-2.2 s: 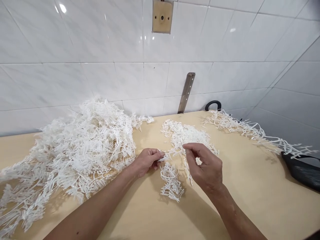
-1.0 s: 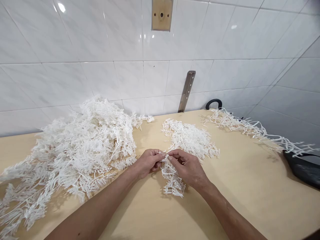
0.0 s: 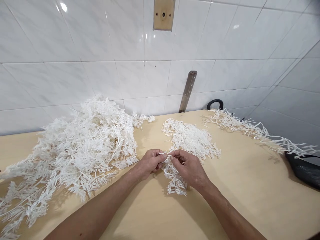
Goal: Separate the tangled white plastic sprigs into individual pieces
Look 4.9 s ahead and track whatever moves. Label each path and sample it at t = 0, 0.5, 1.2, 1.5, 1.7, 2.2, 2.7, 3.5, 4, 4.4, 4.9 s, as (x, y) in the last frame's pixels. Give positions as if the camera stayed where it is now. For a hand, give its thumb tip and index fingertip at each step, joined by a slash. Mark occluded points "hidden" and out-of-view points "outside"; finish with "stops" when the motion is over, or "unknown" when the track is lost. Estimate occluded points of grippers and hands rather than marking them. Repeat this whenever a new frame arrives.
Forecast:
right hand: (172, 158)/(169, 158) (172, 158)/(170, 157) (172, 156)/(171, 157) (173, 156)/(170, 157) (173, 157)/(171, 159) (196, 144)/(196, 145) (175, 155)/(173, 156) (178, 156)/(178, 160) (193, 145)/(193, 143) (171, 157)/(169, 158) (172, 157)/(170, 159)

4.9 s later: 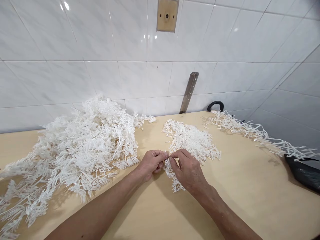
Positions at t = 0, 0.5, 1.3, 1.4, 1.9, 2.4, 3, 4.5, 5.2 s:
left hand: (172, 152)/(165, 160) (173, 154)/(165, 162) (170, 152)/(164, 158) (171, 152)/(165, 159) (170, 152)/(165, 159) (171, 154)/(166, 160) (166, 158)/(165, 161) (171, 153)/(165, 157) (172, 153)/(166, 159)

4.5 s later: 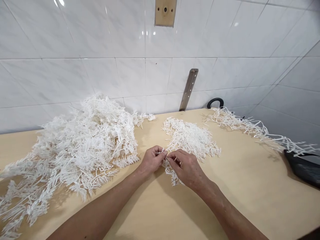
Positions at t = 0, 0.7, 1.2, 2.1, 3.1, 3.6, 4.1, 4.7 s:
tangled cluster of white plastic sprigs: (171, 171) (173, 171) (171, 172) (176, 169) (172, 171) (172, 173) (175, 165) (175, 167)
left hand: (171, 151)/(165, 154) (172, 151)/(166, 157) (168, 155)/(165, 157) (171, 153)/(166, 157) (171, 152)/(164, 155) (170, 155)/(163, 155) (168, 153)/(162, 154) (167, 159)/(164, 157)
right hand: (171, 158)/(168, 161) (172, 157)/(170, 161) (170, 158)/(169, 161) (196, 143)/(197, 139) (171, 157)/(171, 160) (171, 159)/(169, 161) (198, 139)/(200, 139) (179, 155)/(177, 152)

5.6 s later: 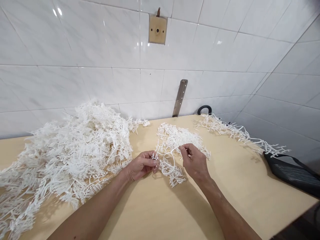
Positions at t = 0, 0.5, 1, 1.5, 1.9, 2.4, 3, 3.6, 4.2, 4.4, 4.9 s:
tangled cluster of white plastic sprigs: (170, 169) (160, 176) (162, 173) (163, 176) (156, 177) (162, 167) (160, 164) (154, 161) (154, 160) (156, 160) (152, 165)
left hand: (159, 164)/(158, 162) (145, 169)/(148, 168) (151, 159)/(151, 160) (154, 153)/(151, 155) (158, 150)/(155, 156) (156, 146)/(156, 149) (162, 156)/(160, 159) (154, 151)/(154, 158) (154, 152)/(152, 154) (155, 151)/(155, 156) (159, 150)/(157, 155)
right hand: (180, 148)/(180, 152) (165, 154)/(162, 157) (177, 145)/(176, 142) (167, 154)/(160, 152) (164, 160)/(160, 161) (166, 153)/(166, 159) (168, 148)/(166, 153) (167, 144)/(164, 151) (155, 139)/(153, 141) (158, 140)/(156, 136) (165, 150)/(162, 153)

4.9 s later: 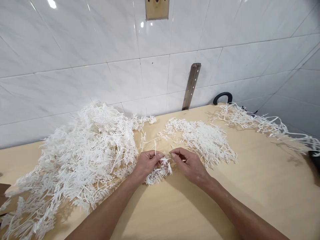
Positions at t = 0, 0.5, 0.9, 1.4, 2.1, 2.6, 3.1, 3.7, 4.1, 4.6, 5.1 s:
left hand: (166, 154)/(165, 158) (165, 154)/(166, 160) (162, 158)/(164, 157) (163, 158)/(162, 155) (161, 160)/(161, 154) (163, 160)/(162, 155) (164, 163)/(163, 161) (161, 166)/(167, 162) (162, 166)/(168, 164) (161, 162)/(165, 163) (167, 160)/(165, 159)
right hand: (173, 154)/(170, 156) (165, 168)/(165, 161) (177, 150)/(175, 154) (171, 158)/(167, 160) (170, 157)/(168, 156) (170, 157)/(167, 156) (171, 153)/(169, 152) (170, 151)/(166, 150) (167, 152)/(165, 153) (169, 152)/(169, 157) (170, 149)/(171, 156)

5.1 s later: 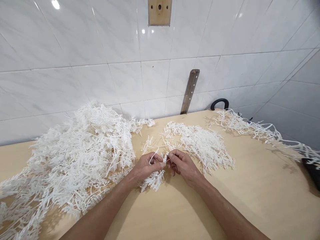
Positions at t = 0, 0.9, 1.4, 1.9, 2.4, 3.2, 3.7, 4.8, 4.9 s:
tangled cluster of white plastic sprigs: (155, 176) (157, 177) (159, 178) (159, 178) (159, 181) stops
left hand: (165, 164)/(162, 163) (161, 170)/(165, 165) (160, 170)/(161, 167) (160, 166)/(161, 165) (161, 170)/(162, 169) (164, 169)/(163, 170) stops
right hand: (168, 153)/(169, 160) (169, 155)/(170, 162) (167, 156)/(169, 163) (168, 156)/(169, 163) (166, 161)/(163, 159) (169, 161)/(166, 164) (169, 164)/(166, 165) (175, 157)/(174, 159) (179, 155)/(179, 157)

